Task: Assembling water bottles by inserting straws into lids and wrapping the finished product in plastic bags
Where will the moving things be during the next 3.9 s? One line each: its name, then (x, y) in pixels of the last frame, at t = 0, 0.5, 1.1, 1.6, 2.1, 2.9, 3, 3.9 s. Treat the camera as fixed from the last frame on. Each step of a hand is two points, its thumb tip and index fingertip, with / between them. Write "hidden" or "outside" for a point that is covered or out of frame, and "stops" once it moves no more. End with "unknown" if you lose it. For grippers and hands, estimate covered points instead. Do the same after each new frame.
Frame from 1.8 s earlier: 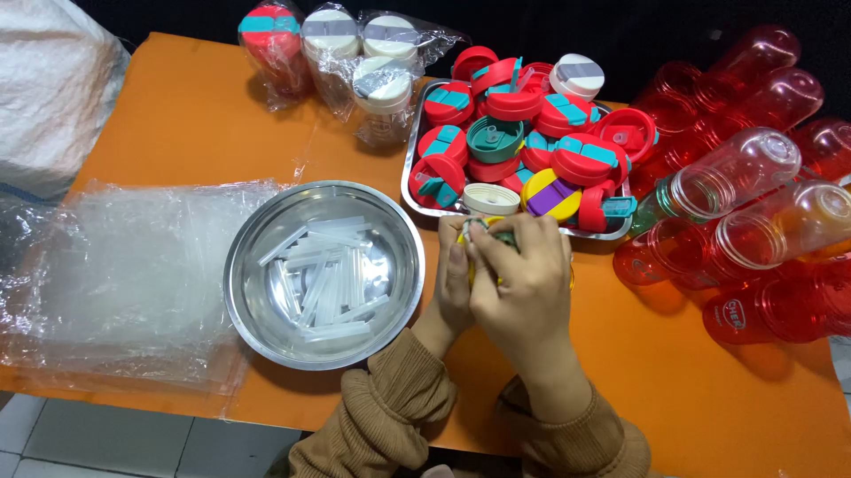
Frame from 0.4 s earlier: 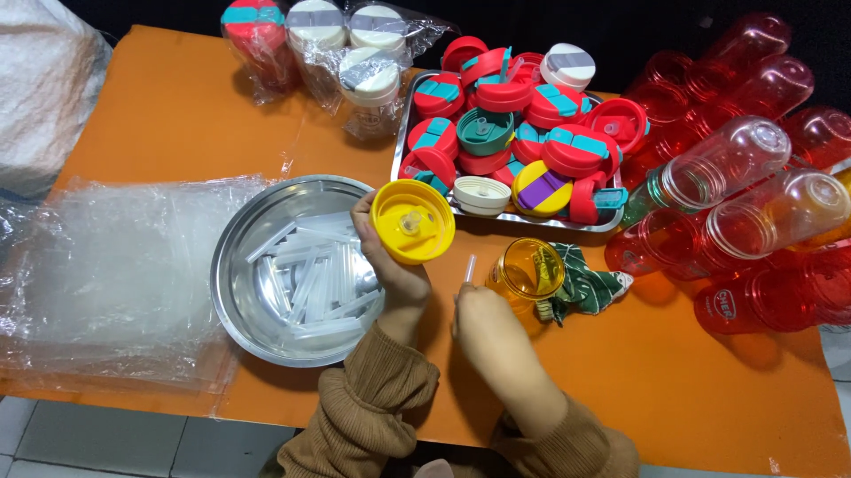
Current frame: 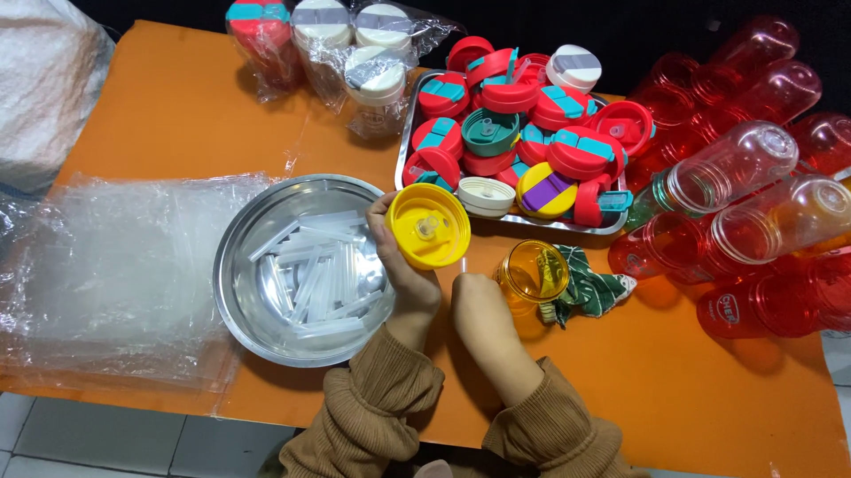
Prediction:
yellow lid with purple flap: (427, 226) (440, 235) (473, 250) (473, 255) (475, 255) (478, 245) (475, 243) (536, 238)
translucent yellow bottle: (531, 278) (531, 278) (531, 278) (531, 278) (531, 278) (531, 278) (531, 278) (539, 293)
clear plastic straw: (464, 268) (541, 266) (530, 272) (529, 265) (531, 260) (500, 227) (490, 220) (527, 207)
left hand: (380, 229)/(396, 197) (389, 246)/(410, 201) (438, 251)/(452, 211) (437, 250)/(457, 214) (444, 249)/(459, 213) (434, 214)/(475, 215) (436, 212)/(481, 220) (483, 236)/(507, 214)
right hand: (467, 294)/(465, 305) (519, 261)/(538, 252) (506, 264)/(516, 259) (511, 261)/(506, 256) (512, 255)/(508, 255) (577, 258)/(557, 232) (567, 249)/(556, 229) (501, 280)/(567, 208)

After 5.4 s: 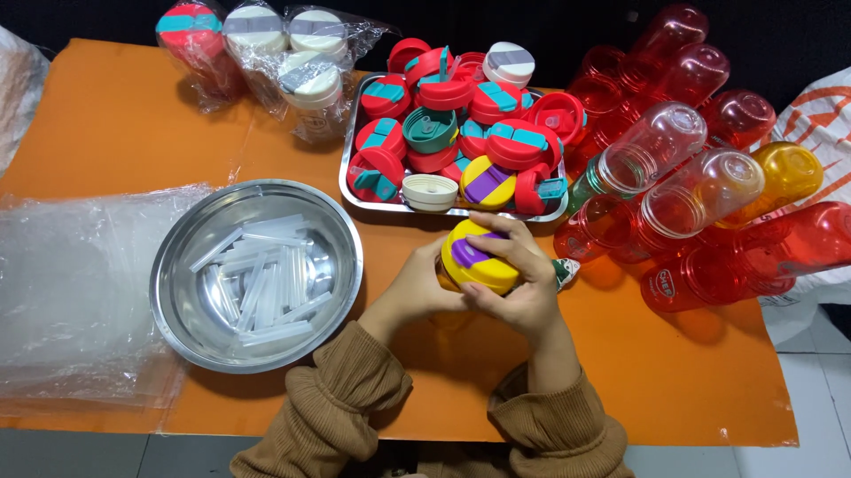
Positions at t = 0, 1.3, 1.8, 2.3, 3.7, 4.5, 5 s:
yellow lid with purple flap: (480, 256) (481, 285) (475, 252) (485, 281) (458, 230) (444, 219) (476, 258)
translucent yellow bottle: (452, 281) (457, 340) (449, 275) (462, 332) (454, 268) (445, 266) (463, 305)
left hand: (485, 299)/(482, 256) (461, 332)/(497, 280) (483, 297)/(474, 246) (476, 322)/(495, 280) (482, 266)/(444, 217) (477, 260)/(442, 209) (463, 309)/(480, 250)
right hand: (461, 287)/(471, 240) (514, 333)/(485, 278) (456, 278)/(466, 235) (519, 322)/(484, 270) (444, 267)/(476, 203) (532, 238)/(501, 207) (471, 296)/(475, 230)

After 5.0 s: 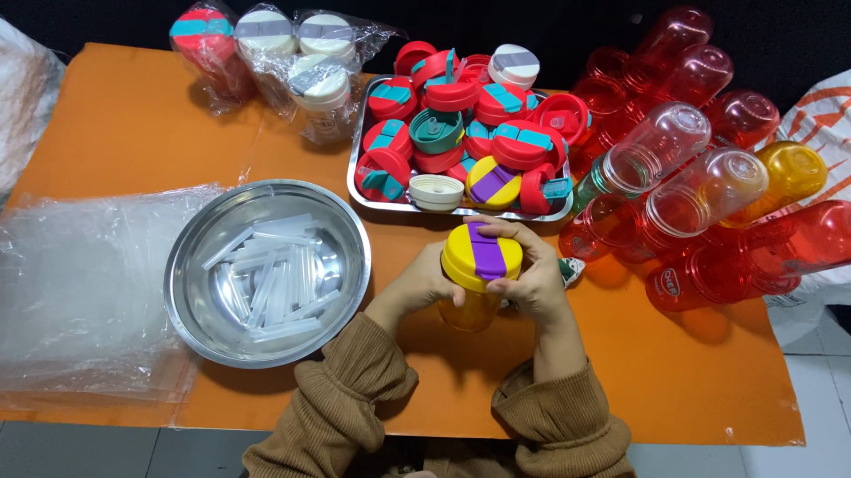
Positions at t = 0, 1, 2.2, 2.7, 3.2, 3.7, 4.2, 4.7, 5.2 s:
translucent yellow bottle: (469, 303) (470, 281) (464, 278) stops
clear plastic bag: hidden hidden (59, 298) (51, 309) (92, 292) (199, 266) (411, 293) (464, 303) (459, 302)
left hand: (469, 306)/(486, 248) (456, 236)/(461, 219) (137, 378)/(94, 333) (15, 395)/outside (140, 365)/(100, 344) (67, 378)/(81, 341) (343, 298)/(357, 285) (383, 269)/(374, 272) (380, 259)/(368, 258)
right hand: (477, 292)/(481, 227) (486, 258)/(484, 248) (109, 330)/(112, 285) (99, 324)/(74, 289) (121, 283)/(146, 234) (210, 282)/(251, 222) (473, 258)/(505, 231) (600, 249)/(584, 245) (561, 258)/(567, 266)

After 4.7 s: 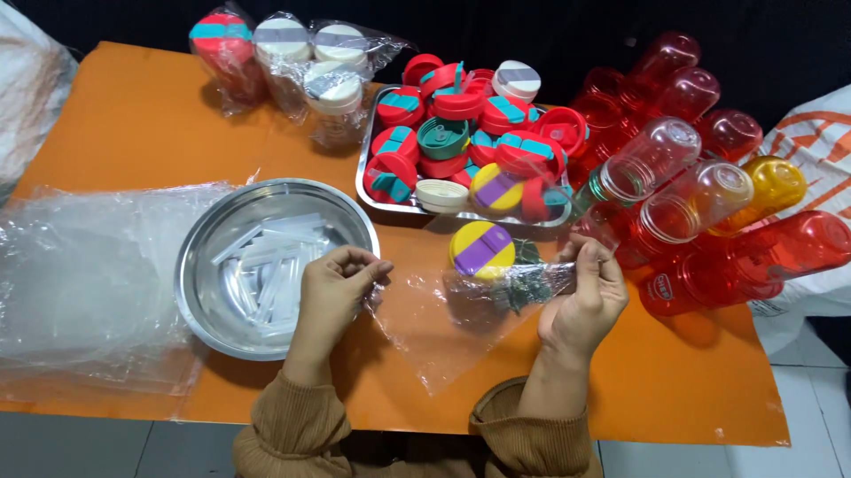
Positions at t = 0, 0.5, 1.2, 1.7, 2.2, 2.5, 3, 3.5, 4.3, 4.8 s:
clear plastic bag: (468, 295) (462, 294) (498, 285) (496, 263) (521, 248) (523, 251) (509, 262) (507, 261) (460, 229) (433, 214)
left hand: (389, 262)/(380, 265) (386, 252)/(375, 251) (386, 233)/(399, 234) (387, 220)/(390, 220) (401, 238)/(401, 232) (403, 266)/(390, 236) (423, 235)/(418, 227) (415, 241)/(372, 186) (427, 227)/(440, 221) (396, 217)/(416, 213)
right hand: (598, 245)/(583, 241) (561, 253)/(567, 261) (619, 273)/(609, 285) (620, 263)/(608, 272) (622, 267)/(612, 279) (629, 279)/(615, 290) (624, 285)/(612, 292) (619, 270)/(611, 283) (508, 260)/(475, 222) (545, 225)/(526, 213)

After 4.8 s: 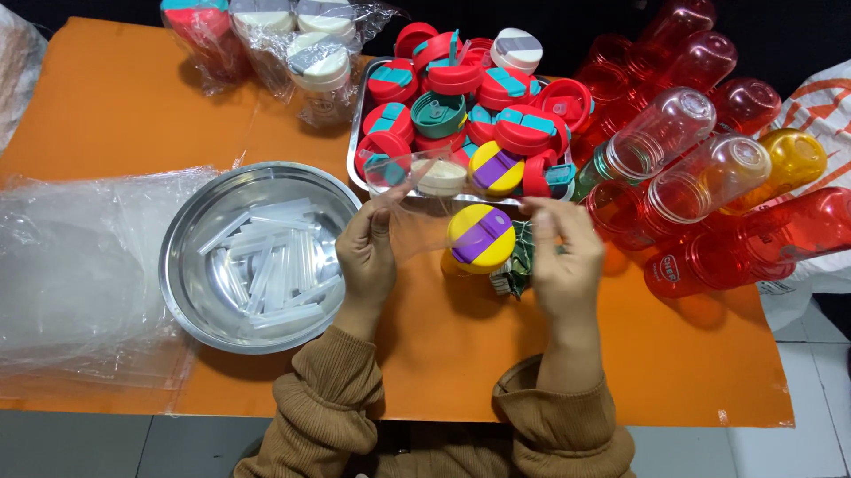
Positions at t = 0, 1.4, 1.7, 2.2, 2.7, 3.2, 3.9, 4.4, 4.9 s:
yellow lid with purple flap: (480, 238) (647, 265) (575, 263) (539, 252) (539, 249) (520, 257) (472, 250) (467, 242) (458, 244)
translucent yellow bottle: (461, 267) (568, 246) (509, 249) (481, 244) (485, 244) (466, 245) (458, 279) (447, 273) (443, 276)
clear plastic bag: (423, 202) (456, 235) (452, 234) (455, 239) (460, 238) (455, 246) (423, 246) (440, 258) (440, 257)
left hand: (383, 207)/(405, 201) (427, 235)/(437, 212) (442, 249)/(452, 224) (458, 261)/(449, 218) (466, 263)/(459, 231) (472, 267)/(453, 216) (460, 270)/(457, 221) (445, 239)/(432, 232) (417, 226)/(418, 232)
right hand: (543, 213)/(523, 199) (617, 308)/(686, 227) (537, 304)/(605, 223) (505, 284)/(565, 213) (507, 278)/(566, 211) (488, 279)/(546, 228) (478, 242)/(501, 232) (498, 227)/(493, 229) (502, 234)/(498, 233)

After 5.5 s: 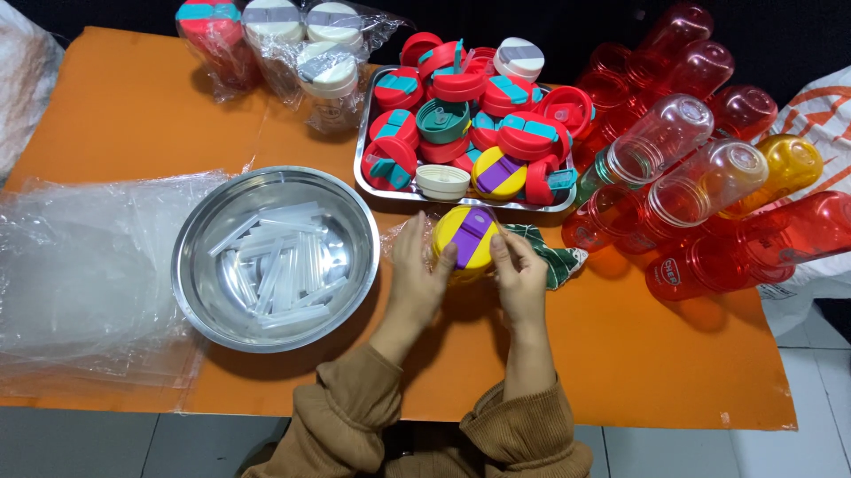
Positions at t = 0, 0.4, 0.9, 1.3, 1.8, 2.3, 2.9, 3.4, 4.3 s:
yellow lid with purple flap: (467, 238) (465, 239) (463, 227) (457, 210) (453, 201) (456, 205) (465, 209) (461, 217) (480, 245)
translucent yellow bottle: (460, 274) (460, 275) (462, 264) (455, 251) (453, 246) (456, 248) (457, 250) (458, 257) (469, 277)
clear plastic bag: (436, 246) (425, 241) (452, 251) (455, 248) (453, 243) (455, 244) (454, 246) (455, 252) (429, 247)
left hand: (458, 246)/(425, 215) (444, 246)/(432, 217) (453, 229)/(450, 218) (443, 206)/(441, 195) (461, 216)/(436, 187) (464, 221)/(439, 187) (457, 224)/(448, 188) (449, 227)/(411, 185) (469, 260)/(453, 219)
right hand: (496, 234)/(494, 230) (487, 235)/(492, 227) (509, 250)/(495, 242) (486, 248)/(482, 230) (473, 242)/(474, 229) (481, 236)/(479, 240) (464, 260)/(465, 245) (518, 225)/(515, 217) (499, 242)/(503, 232)

